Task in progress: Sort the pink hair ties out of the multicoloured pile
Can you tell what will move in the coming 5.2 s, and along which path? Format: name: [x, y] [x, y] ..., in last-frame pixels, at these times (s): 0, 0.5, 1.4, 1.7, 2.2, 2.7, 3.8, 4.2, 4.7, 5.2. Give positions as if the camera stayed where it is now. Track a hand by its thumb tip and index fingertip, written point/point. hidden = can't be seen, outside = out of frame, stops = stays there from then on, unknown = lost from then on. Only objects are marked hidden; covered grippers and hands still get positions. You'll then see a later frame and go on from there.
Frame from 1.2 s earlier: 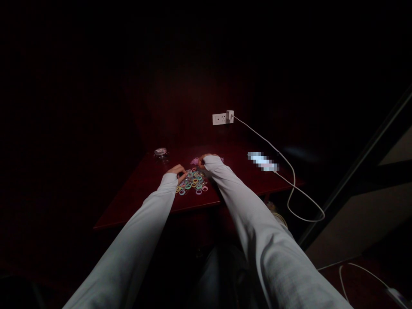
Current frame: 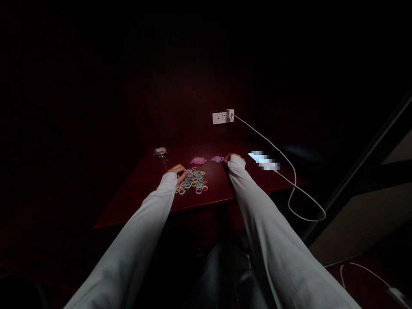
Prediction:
left hand: [187, 171]/[186, 175] [186, 171]/[186, 175] [180, 165]/[180, 171] [181, 166]/[180, 172] [182, 166]/[181, 172] [182, 166]/[182, 173] [182, 166]/[181, 172] [186, 169]/[186, 169] stops
right hand: [226, 161]/[225, 161] [224, 160]/[225, 160] [202, 171]/[200, 172] [200, 174]/[198, 173] [201, 174]/[199, 174] [196, 170]/[196, 171] [195, 170]/[194, 170] [191, 170]/[191, 171] [188, 172]/[188, 171] [193, 172]/[191, 172]

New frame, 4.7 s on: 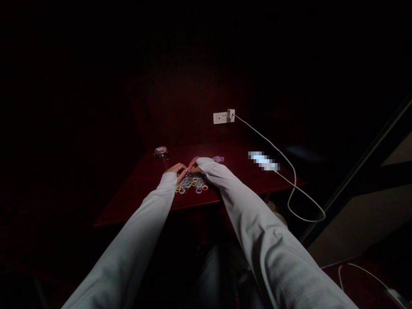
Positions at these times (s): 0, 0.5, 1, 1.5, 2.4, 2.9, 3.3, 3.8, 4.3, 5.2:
purple hair tie: hidden hidden [190, 170] [200, 148] [205, 138] [212, 158] hidden hidden hidden hidden
left hand: [187, 169]/[187, 172] [185, 167]/[184, 172] [185, 167]/[184, 172] [185, 167]/[183, 173] [183, 165]/[182, 174] [182, 166]/[181, 174] [178, 164]/[179, 171] [166, 160]/[173, 169] [169, 160]/[174, 170] [164, 158]/[172, 169]
right hand: [187, 172]/[187, 171] [192, 172]/[190, 172] [190, 172]/[191, 173] [202, 151]/[201, 153] [206, 142]/[205, 144] [214, 152]/[214, 154] [220, 154]/[219, 155] [185, 176]/[182, 170] [182, 180]/[179, 179] [193, 169]/[189, 170]

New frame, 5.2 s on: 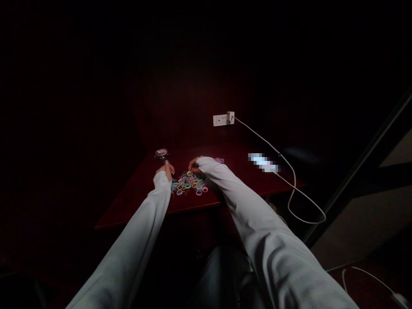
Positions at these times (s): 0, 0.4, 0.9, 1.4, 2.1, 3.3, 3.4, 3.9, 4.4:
left hand: [165, 160]/[173, 171] [166, 160]/[173, 172] [167, 161]/[174, 172] [167, 160]/[174, 173] [164, 160]/[174, 171] [179, 164]/[180, 174] [183, 167]/[181, 175] stops
right hand: [193, 171]/[189, 172] [194, 170]/[190, 171] [187, 189]/[183, 188] [188, 190]/[184, 189] [180, 188]/[177, 187] [189, 178]/[186, 177] [189, 176]/[186, 176] [191, 172]/[188, 172] [195, 168]/[193, 167]

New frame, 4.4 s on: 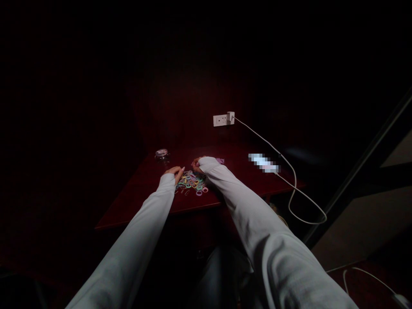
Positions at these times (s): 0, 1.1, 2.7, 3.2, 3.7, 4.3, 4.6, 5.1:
left hand: [183, 168]/[179, 176] [184, 168]/[180, 177] [165, 164]/[176, 166] [188, 190]/[182, 175] [192, 179]/[191, 168] [201, 192]/[192, 172] [197, 190]/[195, 173] [189, 175]/[195, 172]
right hand: [195, 168]/[193, 168] [190, 174]/[189, 174] [202, 169]/[204, 173] [194, 169]/[195, 172] [199, 167]/[199, 171] [202, 169]/[204, 174] [202, 172]/[203, 176] [192, 179]/[195, 182]

